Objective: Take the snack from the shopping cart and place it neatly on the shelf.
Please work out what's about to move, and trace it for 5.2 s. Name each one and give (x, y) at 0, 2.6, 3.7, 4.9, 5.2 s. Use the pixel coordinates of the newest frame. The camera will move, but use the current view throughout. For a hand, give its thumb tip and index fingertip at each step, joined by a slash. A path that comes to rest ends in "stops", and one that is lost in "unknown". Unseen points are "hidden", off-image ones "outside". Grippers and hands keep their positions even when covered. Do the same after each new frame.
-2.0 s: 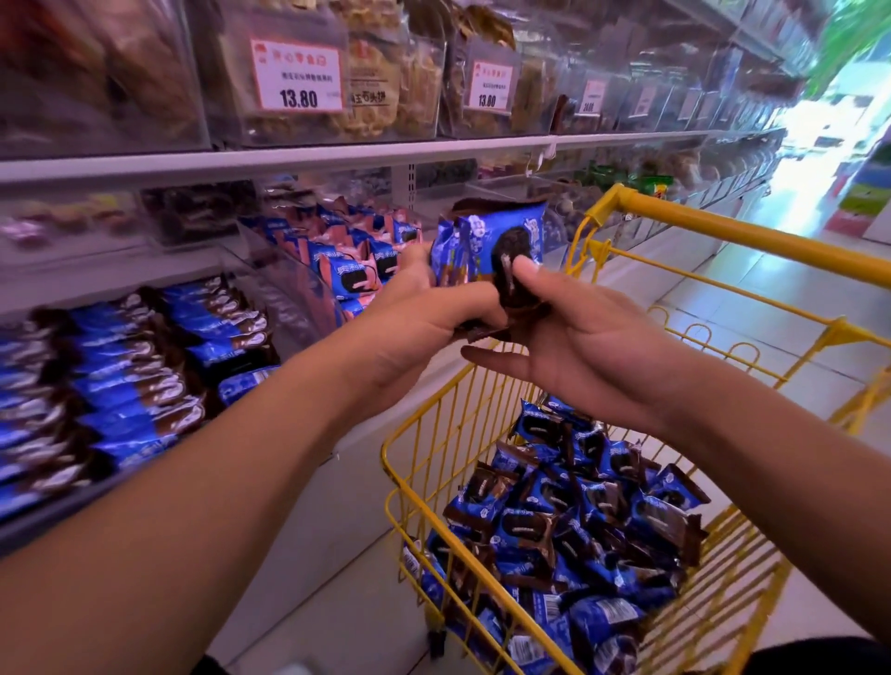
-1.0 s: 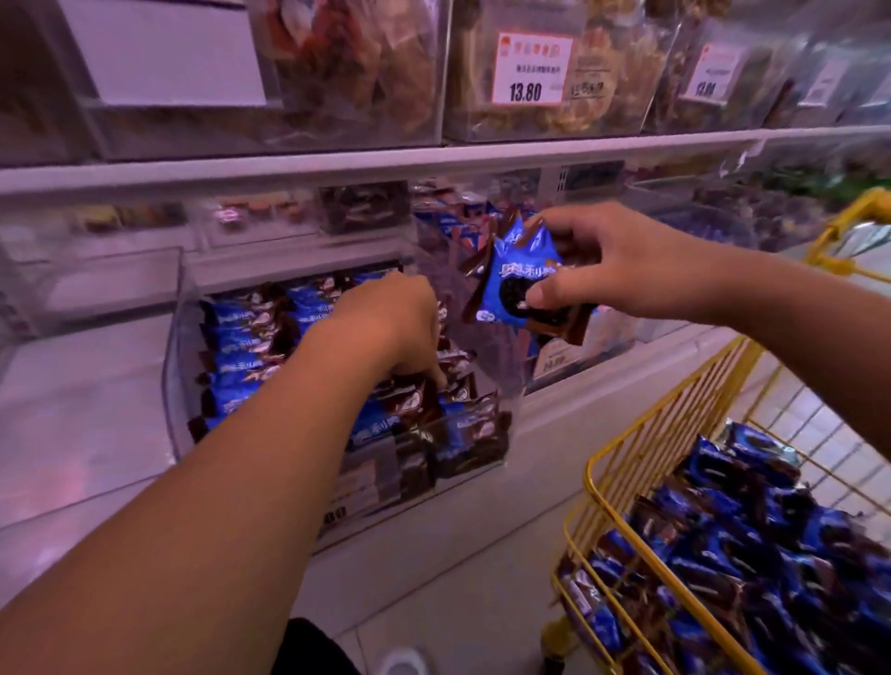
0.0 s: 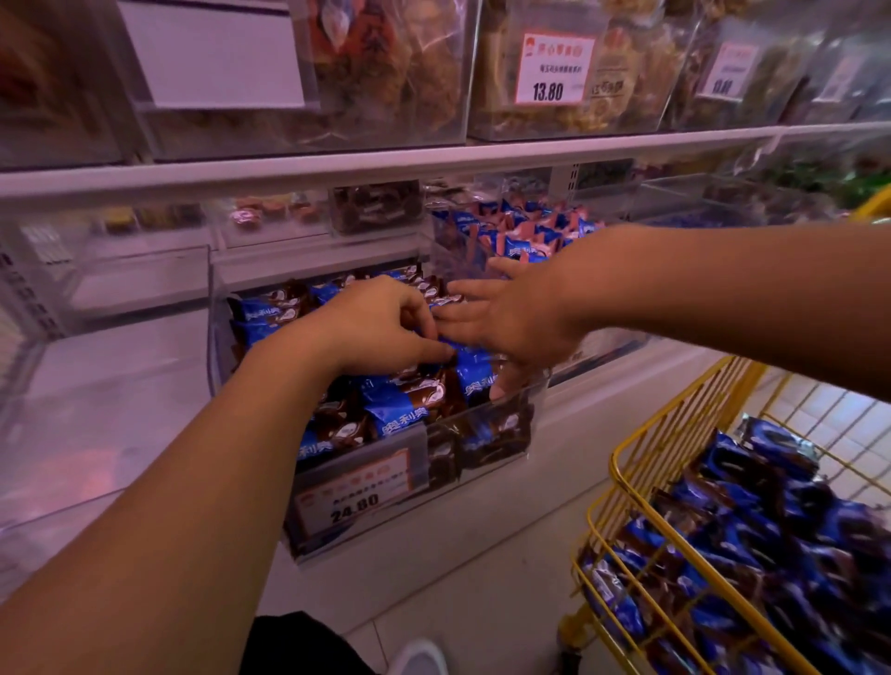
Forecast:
stack of blue and brown snack packs: (473, 369) hidden (494, 373) stops
small bunch of blue and brown snack packs: hidden (661, 646) (774, 367) (450, 233) (466, 325)
blue and brown snack pack: hidden hidden outside (716, 373) (579, 319)
left hand: (453, 351)/(436, 346) (661, 612)/(646, 602) (773, 329)/(806, 342) (467, 271)/(471, 197) (504, 389)/(486, 307)
right hand: (485, 392)/(433, 322) outside outside (734, 400)/(697, 329) (572, 341)/(555, 280)

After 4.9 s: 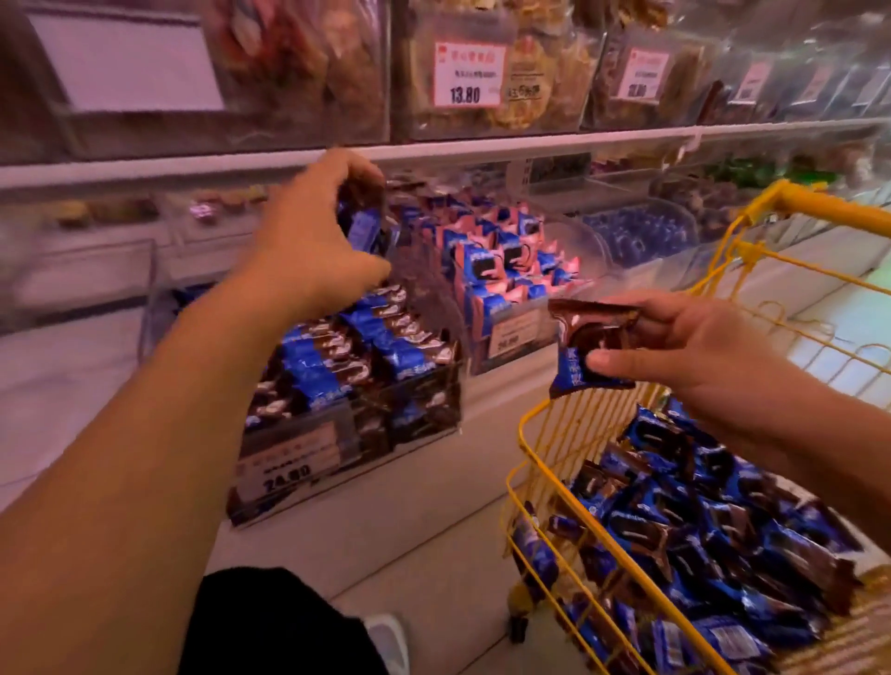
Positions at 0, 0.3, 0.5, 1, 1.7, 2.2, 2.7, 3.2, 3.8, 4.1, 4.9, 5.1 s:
small bunch of blue and brown snack packs: (366, 225) (386, 310) (395, 309) (359, 291) (245, 325) (169, 498) (206, 440) (219, 468) (213, 441) (226, 439) (80, 428) outside
blue and brown snack pack: (592, 345) (477, 301) (456, 308) (409, 346) (358, 303) (367, 428) (337, 345) (391, 420) (380, 390) (377, 395) (317, 432) (138, 511)
clear bin full of blue and brown snack packs: (331, 383) (331, 383) (331, 383) (331, 383) (331, 383) (307, 353) (298, 338) (295, 344) (275, 330) (266, 338) (115, 354) (115, 354)
left hand: (385, 261)/(385, 192) (420, 366)/(406, 294) (415, 370)/(408, 291) (394, 324)/(380, 269) (318, 296)/(305, 295) (174, 553)/(220, 469) (211, 496)/(240, 430) (211, 521)/(243, 457) (216, 481)/(241, 411) (222, 488)/(240, 418) (95, 500)/(139, 418) outside
right hand: (601, 367)/(580, 308) (473, 321)/(454, 267) (464, 327)/(462, 284) (418, 358)/(416, 328) (358, 326)/(343, 285) (368, 443)/(338, 410) (341, 352)/(310, 334) (393, 423)/(372, 395) (380, 394)/(365, 370) (374, 402)/(362, 379) (313, 443)/(289, 416) (143, 518)/(114, 491)

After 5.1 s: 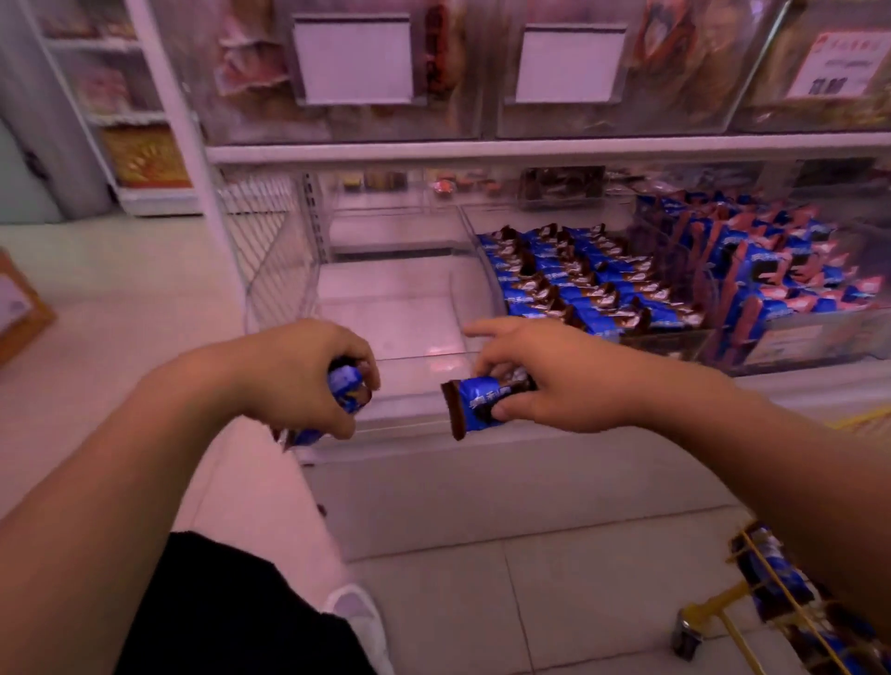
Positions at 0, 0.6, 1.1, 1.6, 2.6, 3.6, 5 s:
small bunch of blue and brown snack packs: (344, 390) (346, 419) (374, 298) (420, 302) (441, 307) (416, 300) (346, 301)
blue and brown snack pack: (487, 401) (477, 397) (467, 293) (507, 262) (484, 249) (449, 258) (341, 313)
clear plastic bin with price tag: (383, 341) (366, 358) (374, 353) stops
left hand: (350, 441)/(370, 395) (344, 467)/(377, 412) (379, 248)/(400, 241) (430, 236)/(449, 265) (451, 283)/(456, 265) (393, 213)/(391, 252) (259, 303)/(248, 283)
right hand: (492, 406)/(472, 382) (466, 402)/(455, 384) (469, 300)/(444, 275) (510, 243)/(481, 249) (483, 223)/(473, 238) (452, 266)/(462, 238) (326, 327)/(344, 304)

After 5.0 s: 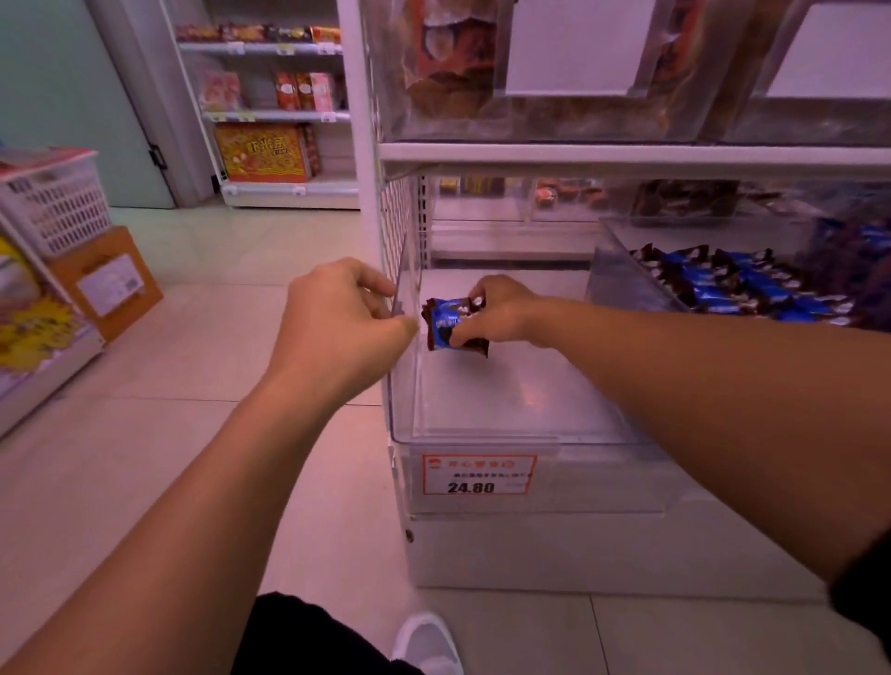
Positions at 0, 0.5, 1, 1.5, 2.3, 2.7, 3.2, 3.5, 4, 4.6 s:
handful of blue and brown snack packs: hidden hidden hidden hidden hidden hidden hidden (875, 641) outside outside
left hand: (402, 318)/(395, 295) (403, 315)/(399, 297) (405, 311)/(399, 296) (848, 379)/(820, 372) outside outside outside/(798, 606) outside/(814, 623) outside outside
right hand: (448, 343)/(465, 319) (449, 346)/(469, 300) (446, 347)/(475, 291) outside outside outside outside/(789, 548) outside/(818, 596) outside outside

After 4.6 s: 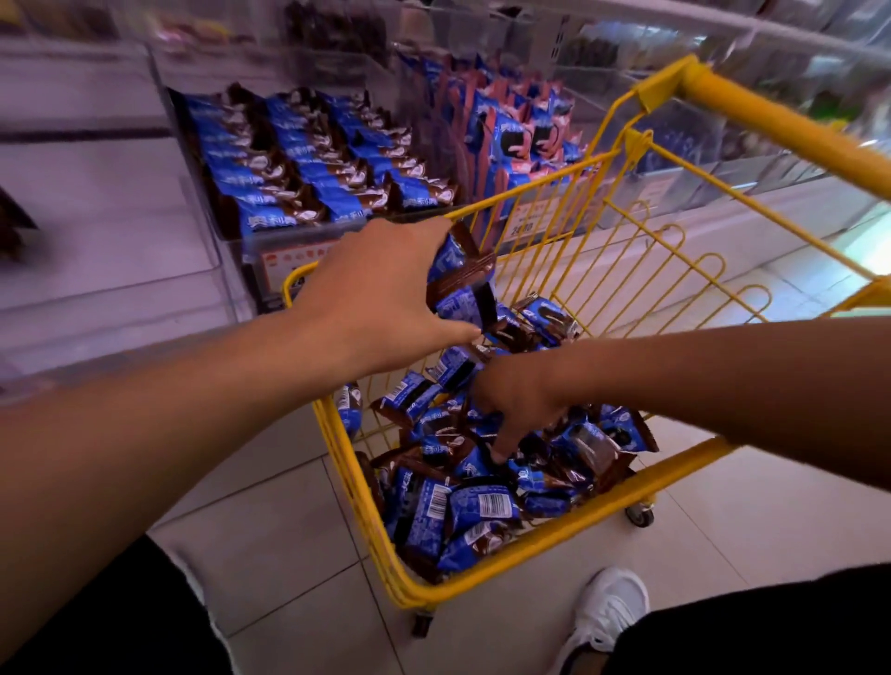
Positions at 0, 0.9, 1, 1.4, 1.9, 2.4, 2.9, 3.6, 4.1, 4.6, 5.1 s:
handful of blue and brown snack packs: (462, 278) (470, 229) (452, 231) (440, 224) (459, 197) (425, 183) (438, 216) outside outside outside outside
left hand: (494, 329)/(463, 264) (465, 304)/(432, 199) (465, 305)/(426, 203) (454, 195)/(408, 190) (441, 227)/(439, 172) (387, 219)/(384, 140) (415, 261)/(416, 188) outside outside outside outside
right hand: (484, 458)/(507, 423) (534, 205)/(472, 221) (528, 205)/(457, 221) (498, 201)/(435, 218) (516, 198)/(496, 181) (552, 169)/(507, 139) (472, 238)/(454, 162) outside outside outside outside

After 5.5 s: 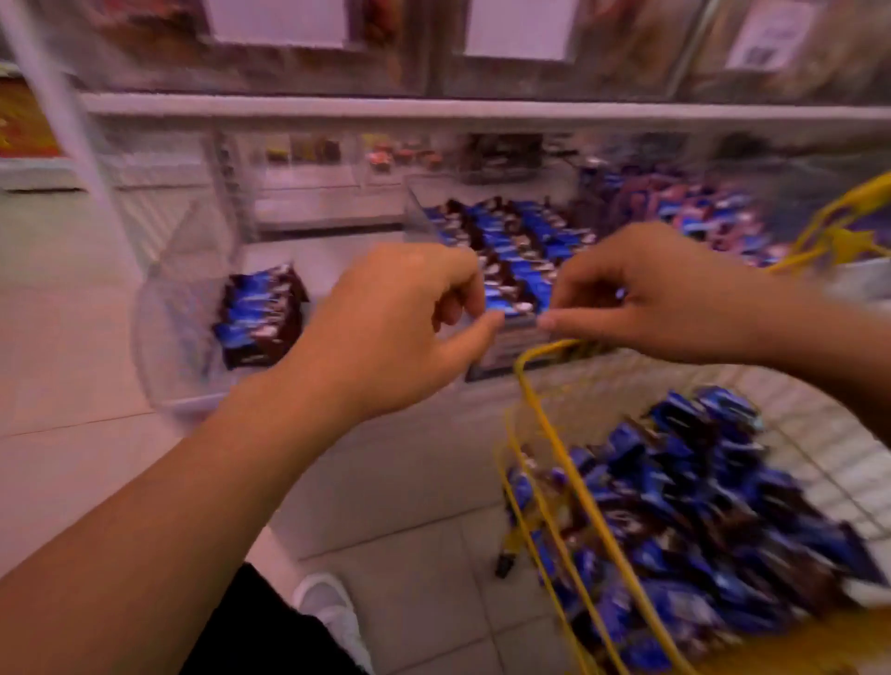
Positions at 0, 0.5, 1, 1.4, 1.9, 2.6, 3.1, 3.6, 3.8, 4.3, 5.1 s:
handful of blue and brown snack packs: hidden hidden hidden (693, 473) (715, 452) (744, 366) (702, 329) (673, 321) (699, 331) (694, 316) (687, 319)
left hand: (499, 312)/(474, 312) (688, 492)/(684, 414) (681, 519)/(663, 432) (677, 489)/(646, 469) (684, 449)/(661, 439) (681, 331)/(728, 357) (721, 341)/(694, 331) (680, 330)/(646, 325) (684, 338)/(696, 338) (665, 375)/(678, 315) (678, 238)/(639, 265)
right hand: (528, 327)/(556, 331) (832, 511)/(760, 432) (778, 538)/(732, 435) (748, 551)/(722, 489) (763, 488)/(760, 476) (836, 394)/(745, 353) (764, 295)/(744, 273) (781, 262)/(768, 323) (746, 299)/(738, 329) (740, 317)/(671, 305) (700, 354)/(643, 277)

